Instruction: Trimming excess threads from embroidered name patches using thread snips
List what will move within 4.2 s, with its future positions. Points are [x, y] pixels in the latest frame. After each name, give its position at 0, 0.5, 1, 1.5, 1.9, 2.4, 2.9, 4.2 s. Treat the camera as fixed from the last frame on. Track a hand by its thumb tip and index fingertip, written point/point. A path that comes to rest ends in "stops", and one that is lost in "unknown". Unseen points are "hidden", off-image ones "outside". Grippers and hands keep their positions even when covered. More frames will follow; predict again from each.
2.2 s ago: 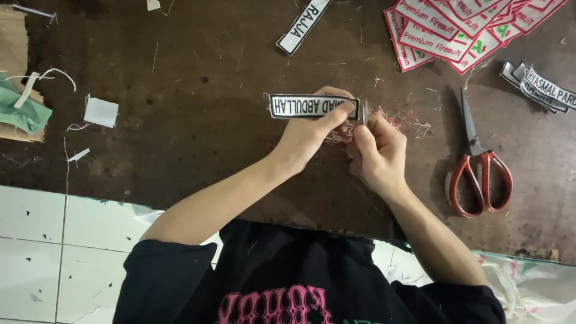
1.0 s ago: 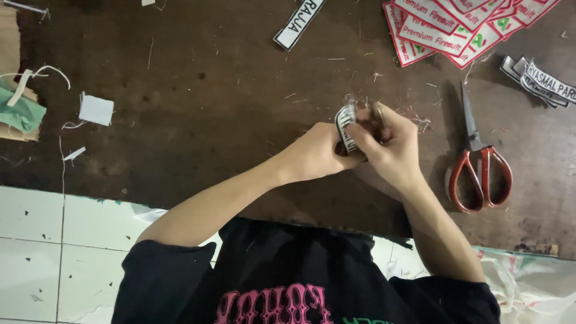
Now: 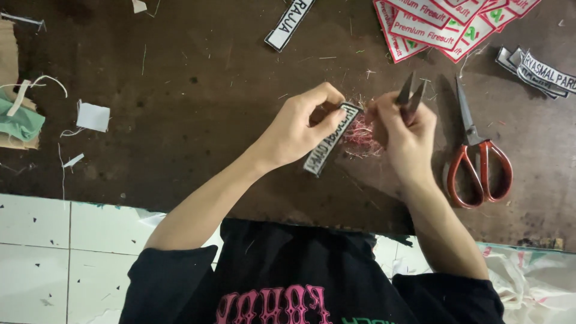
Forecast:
white AHMAD ABDULLAH name patch: [332, 138] [321, 101] [333, 107] [330, 116] [333, 118] [331, 119] [328, 119] [333, 122]
yellow-handled thread snips: [409, 103] [358, 127] [364, 123] [369, 117] [365, 118] [361, 120] [364, 123] [392, 113]
left hand: [341, 113]/[345, 111] [327, 91]/[330, 86] [342, 103]/[342, 96] [341, 110]/[343, 108] [339, 115]/[346, 110] [339, 115]/[348, 107] [340, 111]/[348, 104] [344, 119]/[353, 108]
right hand: [382, 99]/[370, 112] [358, 116]/[343, 129] [374, 110]/[360, 138] [363, 124]/[371, 127] [360, 123]/[364, 136] [358, 128]/[363, 139] [357, 130]/[371, 140] [377, 120]/[374, 112]

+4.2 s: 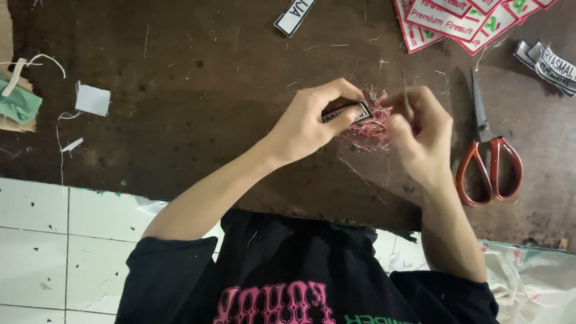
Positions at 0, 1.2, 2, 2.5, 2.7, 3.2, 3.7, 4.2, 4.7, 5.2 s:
white AHMAD ABDULLAH name patch: [346, 113] [347, 89] [354, 98] [355, 108] [355, 110] [359, 111] [356, 112] [360, 135] [366, 113] [371, 102]
yellow-handled thread snips: [407, 106] [376, 117] [378, 106] [372, 111] [370, 113] [375, 111] [371, 112] [372, 111] [401, 102] [430, 96]
left hand: [357, 110]/[367, 100] [349, 91]/[346, 92] [359, 104]/[358, 93] [357, 100]/[360, 87] [354, 106]/[357, 101] [358, 107]/[360, 106] [350, 91]/[356, 85] [359, 110]/[369, 97] [346, 87]/[349, 82] [352, 103]/[355, 98]
right hand: [391, 113]/[387, 104] [364, 123]/[370, 116] [371, 117]/[378, 120] [359, 120]/[372, 125] [359, 123]/[372, 129] [365, 120]/[373, 130] [365, 119]/[372, 133] [365, 121]/[373, 134] [403, 104]/[387, 114] [406, 96]/[408, 94]

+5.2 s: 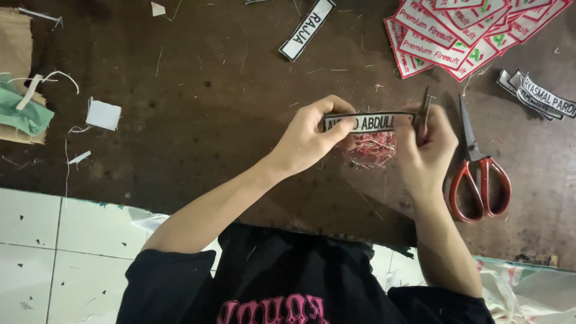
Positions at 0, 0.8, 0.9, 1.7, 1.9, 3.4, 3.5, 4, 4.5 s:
white AHMAD ABDULLAH name patch: [369, 122] [363, 99] [363, 100] [364, 100] [363, 102] [373, 101] [375, 109] [372, 121] [360, 102]
yellow-handled thread snips: [423, 119] [374, 124] [374, 123] [372, 122] [370, 124] [390, 136] [384, 137] [418, 117] [378, 137]
left hand: [353, 123]/[355, 119] [346, 108]/[353, 111] [345, 106]/[352, 109] [348, 109]/[353, 115] [348, 112]/[353, 117] [351, 118]/[357, 112] [355, 125]/[358, 116] [356, 138]/[361, 133] [354, 120]/[353, 117]
right hand: [401, 118]/[402, 116] [362, 132]/[379, 122] [360, 132]/[378, 121] [363, 133]/[379, 121] [361, 133]/[373, 125] [361, 140]/[372, 124] [357, 137]/[371, 129] [393, 118]/[386, 122] [357, 139]/[354, 137]

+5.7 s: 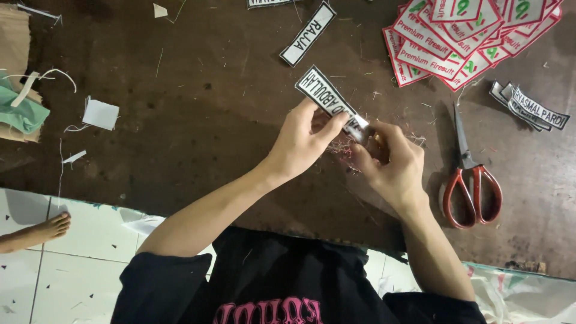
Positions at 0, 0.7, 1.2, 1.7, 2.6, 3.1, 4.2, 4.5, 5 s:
yellow-handled thread snips: [364, 134] [363, 134] [364, 133] [365, 134] [359, 153] [357, 151] [358, 149] stops
right hand: [356, 144]/[371, 129] [352, 141]/[371, 130] [354, 143]/[372, 130] [354, 143]/[372, 130] [346, 156]/[354, 146] [360, 140]/[348, 165] [364, 142]/[363, 169] [369, 139]/[366, 168] [371, 138]/[363, 168]

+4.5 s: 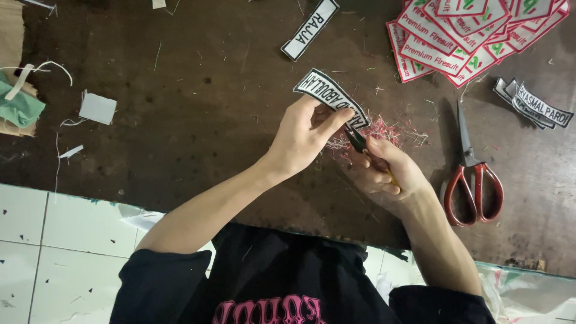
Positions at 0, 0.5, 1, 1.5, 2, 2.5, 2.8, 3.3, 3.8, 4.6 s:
white AHMAD ABDULLAH name patch: [333, 96] [334, 98] [334, 97] [338, 100] [331, 91] [369, 104] [371, 102] [346, 83] stops
yellow-handled thread snips: [362, 146] [362, 144] [367, 145] [366, 144] [370, 145] [393, 126] [397, 130] [369, 134] stops
left hand: [349, 113]/[343, 108] [349, 109]/[344, 105] [348, 113]/[345, 112] [346, 117]/[344, 116] [346, 108]/[342, 104] [359, 141]/[365, 124] [361, 132]/[365, 125] [346, 109]/[342, 114] [348, 110]/[345, 117] [344, 107]/[339, 116]
right hand: [371, 136]/[368, 165] [373, 134]/[365, 165] [378, 133]/[367, 164] [378, 133]/[370, 165] [378, 141]/[377, 167] [370, 132]/[370, 143] [376, 133]/[382, 149] [357, 139]/[375, 130] stops

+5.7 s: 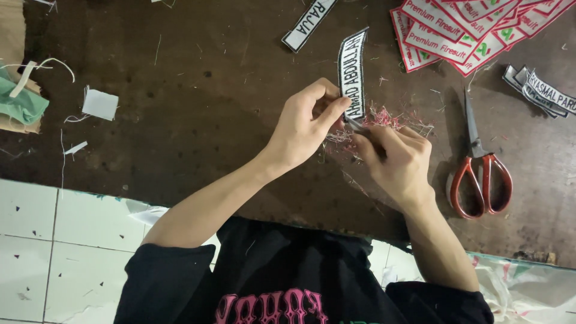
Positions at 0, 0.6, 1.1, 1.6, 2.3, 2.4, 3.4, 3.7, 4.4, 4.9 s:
white AHMAD ABDULLAH name patch: [352, 75] [382, 119] [374, 108] [371, 99] [373, 111] [376, 116] [378, 102] [376, 105] [368, 104] [404, 93]
yellow-handled thread snips: [363, 131] [438, 113] [410, 131] [375, 118] [446, 113] [443, 110] [450, 107] [448, 108] [442, 106] [486, 97]
left hand: [348, 99]/[344, 108] [353, 135]/[358, 135] [356, 119]/[364, 113] [352, 109]/[356, 108] [352, 119]/[357, 112] [353, 121]/[360, 119] [334, 89]/[346, 96] [338, 96]/[349, 93] [349, 99]/[358, 107] [337, 91]/[358, 90]
right hand: [355, 139]/[365, 135] [410, 115]/[423, 88] [382, 129]/[408, 115] [363, 127]/[381, 117] [423, 114]/[425, 92] [419, 110]/[416, 97] [422, 106]/[418, 105] [420, 107]/[415, 109] [424, 111]/[408, 114] [459, 96]/[463, 124]

